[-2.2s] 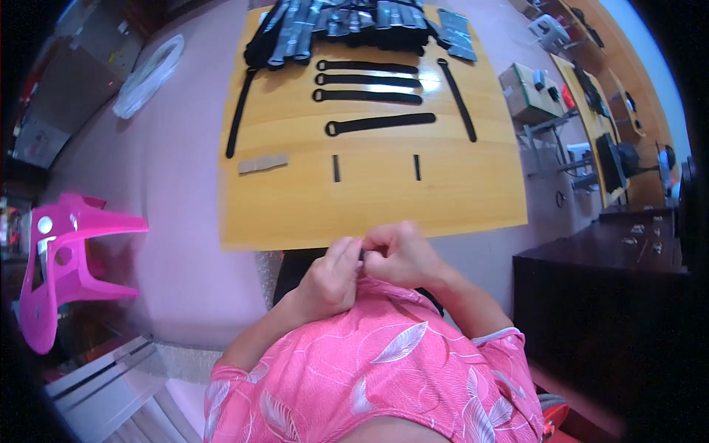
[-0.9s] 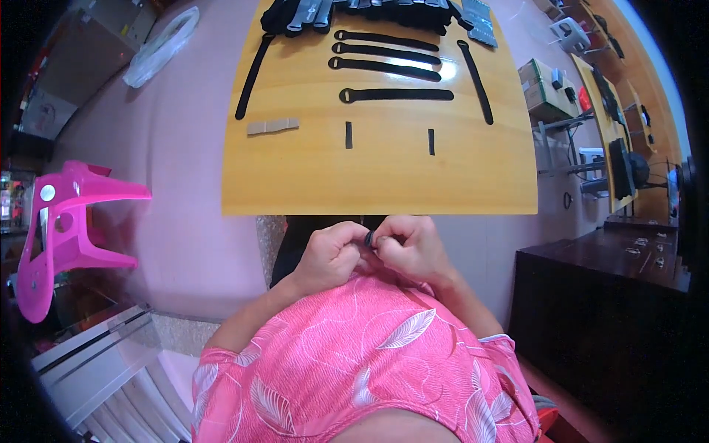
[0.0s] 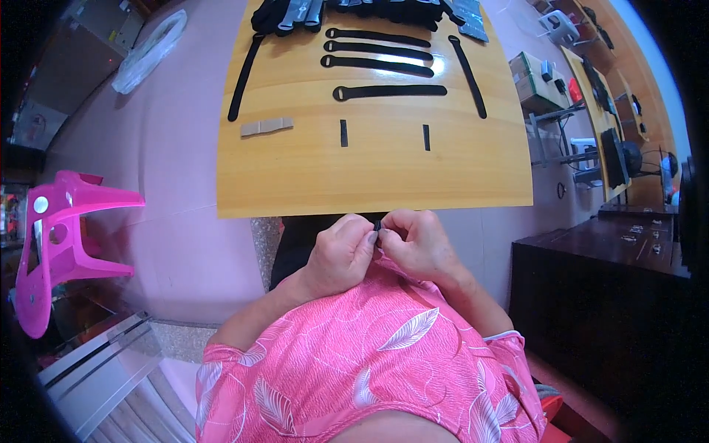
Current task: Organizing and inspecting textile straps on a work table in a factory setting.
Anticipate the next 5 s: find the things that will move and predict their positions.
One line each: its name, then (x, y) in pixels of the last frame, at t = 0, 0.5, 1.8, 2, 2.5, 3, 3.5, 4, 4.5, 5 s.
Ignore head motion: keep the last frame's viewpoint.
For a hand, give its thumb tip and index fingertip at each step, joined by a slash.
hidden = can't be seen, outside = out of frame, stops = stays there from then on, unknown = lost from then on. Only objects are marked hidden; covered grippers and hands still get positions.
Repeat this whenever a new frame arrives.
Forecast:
black hook-and-loop strap: hidden hidden hidden hidden hidden (353, 229) (475, 223) (564, 217) (542, 76) (514, 85)
black hook-and-loop strap with gray logo side: (377, 227) (368, 252) (377, 257) (371, 245) (355, 247) (326, 243) (311, 256) (375, 260) (382, 247) (379, 238)
left hand: (372, 237)/(372, 233) (364, 251)/(366, 250) (375, 252)/(374, 261) (369, 243)/(368, 250) (353, 249)/(352, 252) (311, 246)/(315, 256) (306, 253)/(317, 244) (310, 253)/(312, 250) (335, 247)/(337, 244) (332, 247)/(339, 241)
right hand: (386, 234)/(384, 234) (378, 256)/(373, 255) (386, 264)/(387, 262) (375, 255)/(384, 252) (360, 255)/(370, 250) (373, 222)/(379, 219) (323, 247)/(325, 244) (600, 224)/(597, 230) (568, 105)/(568, 105) (519, 127)/(518, 131)

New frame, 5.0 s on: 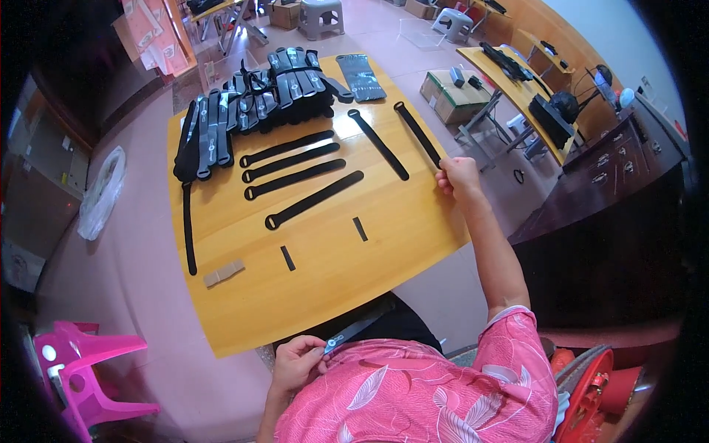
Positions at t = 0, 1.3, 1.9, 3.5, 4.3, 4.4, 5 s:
black hook-and-loop strap: (420, 135) (392, 143) stops
black hook-and-loop strap with gray logo side: (357, 329) (308, 350) (323, 355) (344, 353) (333, 361) (334, 359) (342, 358)
left hand: (321, 352)/(324, 345) (300, 351)/(301, 339) (319, 351)/(318, 344) (344, 355)/(343, 351) (335, 369)/(335, 370) (334, 367)/(334, 368) (339, 360)/(348, 364)
right hand: (443, 166)/(444, 171) (321, 358)/(306, 345) (334, 352)/(326, 348) (355, 352)/(351, 351) (343, 365)/(344, 362) (344, 364)/(345, 360) (344, 364)/(357, 355)

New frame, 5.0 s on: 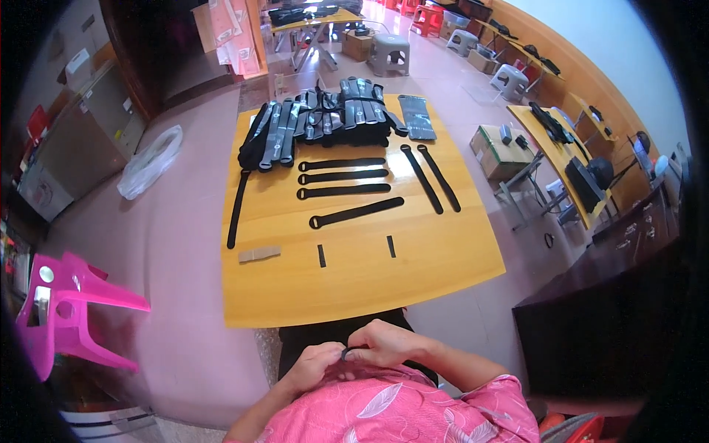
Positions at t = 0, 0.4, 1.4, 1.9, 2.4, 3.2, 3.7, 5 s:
black hook-and-loop strap: hidden (449, 298) (469, 147) (456, 182) (456, 195) stops
black hook-and-loop strap with gray logo side: (346, 353) (330, 349) (357, 340) (365, 352) (362, 341) (331, 330) (342, 337) (362, 348)
left hand: (343, 354)/(349, 362) (270, 361)/(277, 372) (303, 350)/(305, 340) (316, 349)/(322, 342) (320, 340)/(324, 335) (335, 342)/(330, 324) (342, 346)/(340, 331) (362, 349)/(361, 343)
right hand: (347, 358)/(360, 355) (485, 280)/(486, 288) (504, 149)/(509, 149) (484, 194)/(488, 196) (397, 296)/(396, 278) (342, 337)/(338, 328) (353, 342)/(349, 338) (373, 346)/(371, 345)

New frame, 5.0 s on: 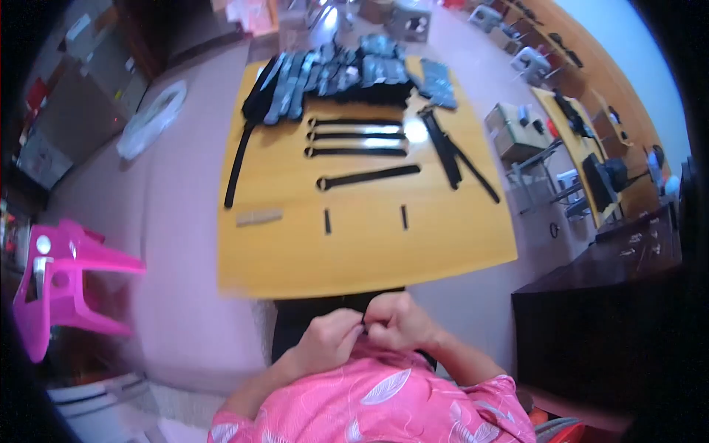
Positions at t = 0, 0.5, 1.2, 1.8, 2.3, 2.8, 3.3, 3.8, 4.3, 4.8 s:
black hook-and-loop strap with gray logo side: hidden hidden hidden (378, 315) (469, 290) (535, 263) (493, 252) (466, 250) (466, 247) (462, 242)
black hook-and-loop strap with gray logo side: (363, 326) (366, 316) (367, 318) (351, 318) (360, 323) (336, 309) (253, 142) (265, 175) (262, 175) (269, 174)
left hand: (363, 326)/(362, 320) (366, 319)/(362, 318) (366, 323)/(361, 318) (337, 318)/(338, 321) (361, 327)/(359, 329) (272, 316)/(280, 324) (194, 191)/(194, 176) (231, 200)/(231, 195) (223, 193)/(217, 186) (257, 232)/(257, 220)
right hand: (375, 324)/(373, 322) (373, 315)/(373, 311) (376, 322)/(375, 323) (388, 320)/(390, 320) (366, 336)/(373, 331) (582, 270)/(577, 274) (549, 242)/(544, 249) (515, 238)/(509, 246) (515, 234)/(509, 243) (514, 239)/(505, 233)

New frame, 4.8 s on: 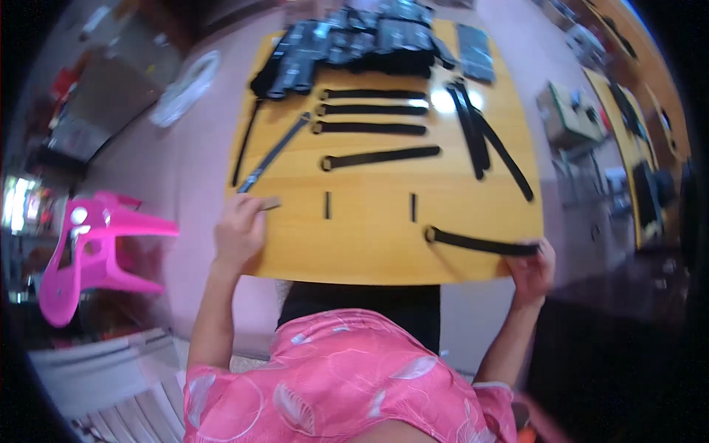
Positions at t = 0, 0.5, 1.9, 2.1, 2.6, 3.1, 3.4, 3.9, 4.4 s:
black hook-and-loop strap with gray logo side: (482, 245) (431, 280) (386, 193) (386, 192) (384, 193) stops
black hook-and-loop strap with gray logo side: (275, 153) (275, 153) (275, 153) (275, 153) (275, 153) (275, 153) (275, 153) (275, 153) (290, 125)
left hand: (261, 214)/(261, 202) (381, 287)/(397, 269) (324, 191)/(323, 190) (325, 189)/(321, 186) (323, 189)/(321, 189) (324, 190)/(322, 189) (316, 191)/(315, 180) (336, 211)/(334, 196) (282, 137)/(271, 138)
right hand: (542, 253)/(532, 245) (483, 293)/(471, 286) (450, 188)/(450, 184) (449, 190)/(447, 185) (447, 191)/(444, 187) (448, 189)/(446, 185) (441, 189)/(442, 184) (433, 200)/(436, 187) (417, 246)/(421, 228)

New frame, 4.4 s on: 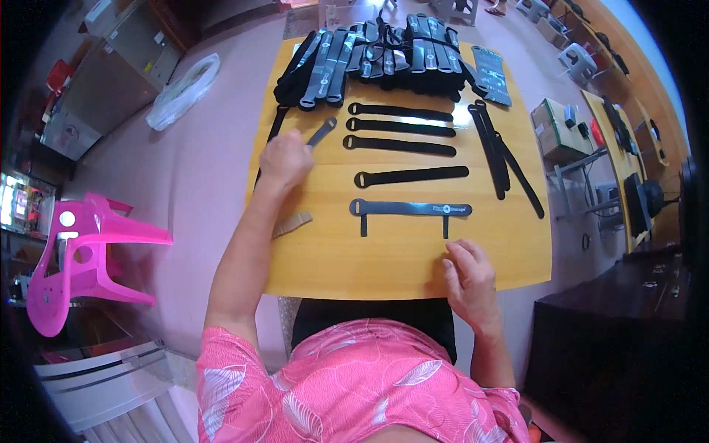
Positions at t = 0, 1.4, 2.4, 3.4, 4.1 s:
black hook-and-loop strap with gray logo side: (316, 137) (418, 228) (412, 224) stops
left hand: (307, 149)/(295, 150) (350, 228)/(351, 223) (353, 218)/(351, 216) (350, 218)/(346, 215) (346, 218)/(343, 215)
right hand: (450, 264)/(455, 247) (478, 227)/(472, 225) (474, 221)/(474, 226) (471, 221)/(473, 225) (468, 219)/(470, 222)

